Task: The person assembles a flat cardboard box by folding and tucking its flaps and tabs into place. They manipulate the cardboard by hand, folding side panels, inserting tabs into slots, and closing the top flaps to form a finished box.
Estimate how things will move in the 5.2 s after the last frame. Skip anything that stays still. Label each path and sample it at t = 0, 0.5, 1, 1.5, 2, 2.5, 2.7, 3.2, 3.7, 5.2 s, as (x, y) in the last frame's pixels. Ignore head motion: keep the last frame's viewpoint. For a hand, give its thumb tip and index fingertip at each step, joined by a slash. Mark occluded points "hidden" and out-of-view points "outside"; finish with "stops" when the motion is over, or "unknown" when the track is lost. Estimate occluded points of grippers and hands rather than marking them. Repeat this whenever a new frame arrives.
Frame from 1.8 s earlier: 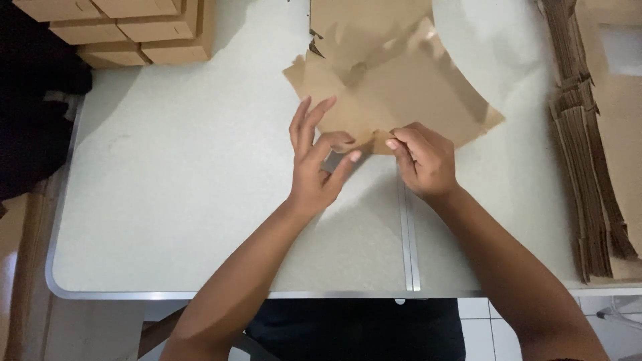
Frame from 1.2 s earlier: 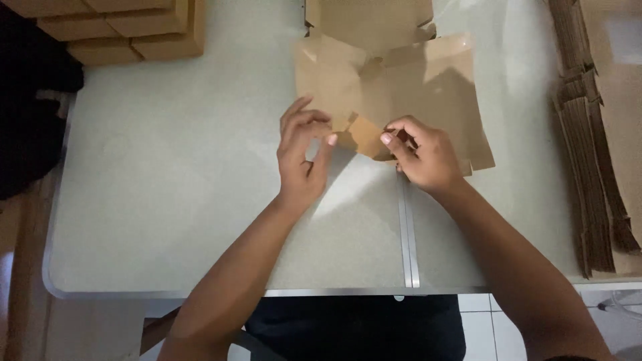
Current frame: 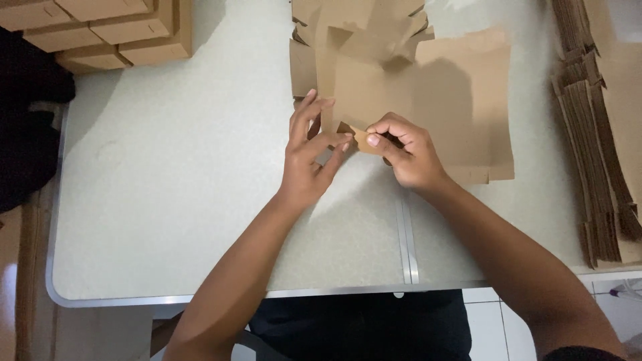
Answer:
brown cardboard folding box: (413, 105) (413, 108) (413, 107) (412, 109) (417, 106) (420, 103) (421, 101) (429, 102) (425, 96) (358, 71)
left hand: (347, 141)/(350, 137) (346, 141)/(340, 144) (350, 142)/(343, 136) (339, 136)/(345, 123) (342, 136)/(344, 136) (339, 140)/(339, 144) (338, 140)/(342, 144) (349, 160)/(359, 135) (340, 160)/(339, 155) (306, 135)/(290, 105)
right hand: (371, 133)/(365, 138) (368, 138)/(362, 142) (366, 141)/(359, 146) (365, 143)/(359, 142) (362, 146)/(355, 139) (366, 141)/(359, 138) (366, 144)/(359, 143) (374, 144)/(366, 144) (373, 150)/(364, 151) (430, 104)/(432, 100)

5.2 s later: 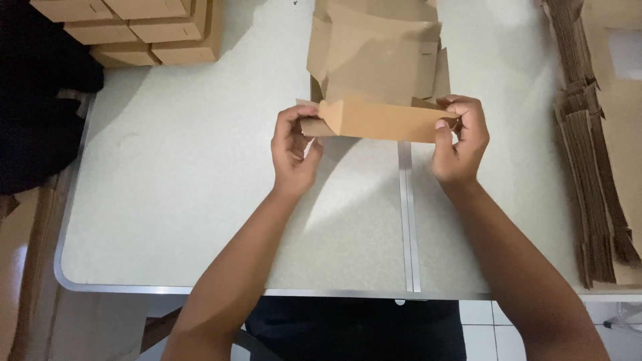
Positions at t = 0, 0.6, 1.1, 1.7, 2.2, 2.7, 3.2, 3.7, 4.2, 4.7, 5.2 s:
brown cardboard folding box: (376, 85) (355, 99) (356, 96) (351, 103) (335, 106) (334, 108) (330, 104) (329, 104) (330, 102) (326, 101) (325, 100)
left hand: (322, 140)/(311, 111) (357, 161)/(364, 162) (358, 149)/(357, 152) (366, 153)/(370, 160) (359, 158)/(367, 165) (359, 152)/(365, 165) (355, 147)/(361, 160) (357, 148)/(360, 163) (358, 146)/(363, 160) (366, 154)/(372, 161) (363, 154)/(373, 156)
right hand: (440, 121)/(443, 117) (397, 164)/(396, 151) (407, 165)/(400, 161) (389, 154)/(394, 158) (374, 172)/(380, 163) (366, 181)/(376, 166) (364, 177)/(375, 166) (363, 175)/(373, 163) (365, 171)/(374, 159) (360, 170)/(372, 143) (370, 165)/(378, 142)

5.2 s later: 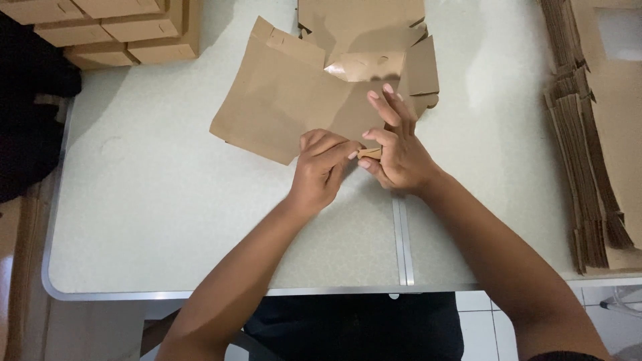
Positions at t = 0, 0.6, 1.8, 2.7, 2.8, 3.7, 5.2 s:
brown cardboard folding box: (309, 95) (306, 90) (354, 79) (370, 82) (368, 76) (338, 78) (335, 75)
left hand: (351, 149)/(361, 151) (338, 141)/(353, 140) (343, 148)/(356, 163) (356, 145)/(356, 146) (352, 141)/(357, 134) (327, 126)/(325, 123) (348, 134)/(348, 113)
right hand: (359, 160)/(366, 136) (367, 142)/(374, 114) (434, 95)/(451, 66) (354, 152)/(359, 142) (362, 147)/(366, 145) (405, 127)/(406, 132) (380, 136)/(387, 133)

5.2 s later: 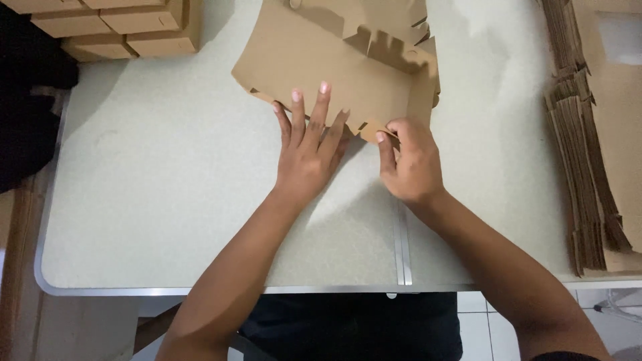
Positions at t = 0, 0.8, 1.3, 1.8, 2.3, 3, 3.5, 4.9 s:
brown cardboard folding box: (336, 72) (330, 78) (373, 74) (380, 81) (387, 103) (375, 130) (359, 141) (361, 139)
left hand: (348, 133)/(348, 111) (346, 147)/(343, 129) (338, 142)/(329, 130) (350, 159)/(353, 144) (360, 186)/(356, 151) (353, 189)/(342, 147) (353, 185)/(336, 155) (351, 181)/(365, 162)
right hand: (380, 134)/(387, 132) (389, 144)/(387, 146) (377, 147)/(377, 141) (387, 144)/(381, 137) (357, 178)/(369, 151) (386, 187)/(404, 159) (379, 192)/(408, 161) (376, 191)/(398, 155)

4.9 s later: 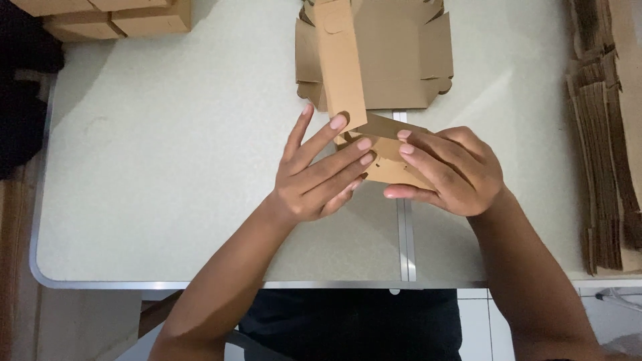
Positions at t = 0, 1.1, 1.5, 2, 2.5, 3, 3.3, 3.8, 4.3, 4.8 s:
brown cardboard folding box: (366, 130) (361, 127) (360, 123) (335, 90) (306, 68) (337, 89) (366, 90) (382, 112) (362, 95) (362, 97)
left hand: (354, 177)/(370, 156) (358, 182)/(369, 139) (358, 178)/(368, 141) (315, 157)/(313, 128) (201, 119)/(216, 85) (219, 100)/(265, 71) (242, 93)/(278, 64) (310, 224)/(280, 117) (332, 192)/(306, 145) (334, 194)/(309, 145)
right hand: (381, 186)/(406, 149) (408, 181)/(403, 159) (401, 182)/(413, 154) (379, 145)/(422, 85) (350, 149)/(378, 73) (377, 144)/(406, 110) (389, 148)/(419, 127) (384, 193)/(399, 156) (372, 173)/(376, 139) (379, 182)/(378, 151)

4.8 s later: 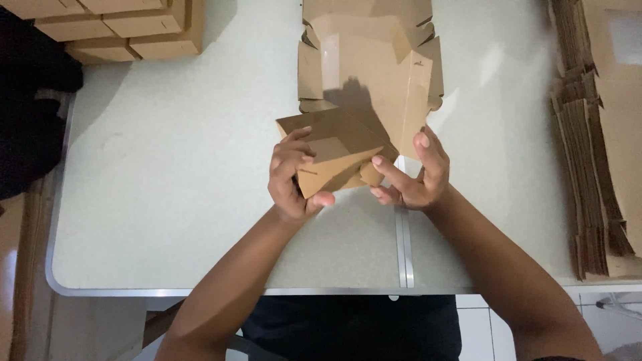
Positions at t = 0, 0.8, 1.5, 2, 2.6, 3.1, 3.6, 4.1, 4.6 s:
brown cardboard folding box: (359, 115) (356, 116) (328, 138) (327, 139) (324, 136) (328, 136) (328, 136) (313, 139) (314, 133)
left hand: (334, 204)/(312, 160) (339, 167)/(329, 151) (325, 193)/(328, 198) (349, 183)/(351, 188) (348, 172)/(349, 184) (353, 172)/(363, 171) (354, 171)/(365, 171) (359, 174)/(361, 170) (357, 176)/(366, 174)
right hand: (377, 193)/(375, 164) (368, 186)/(369, 162) (344, 203)/(348, 182) (351, 192)/(357, 168) (348, 207)/(343, 151) (356, 199)/(360, 145) (359, 196)/(371, 166) (338, 214)/(350, 138) (359, 180)/(356, 165)

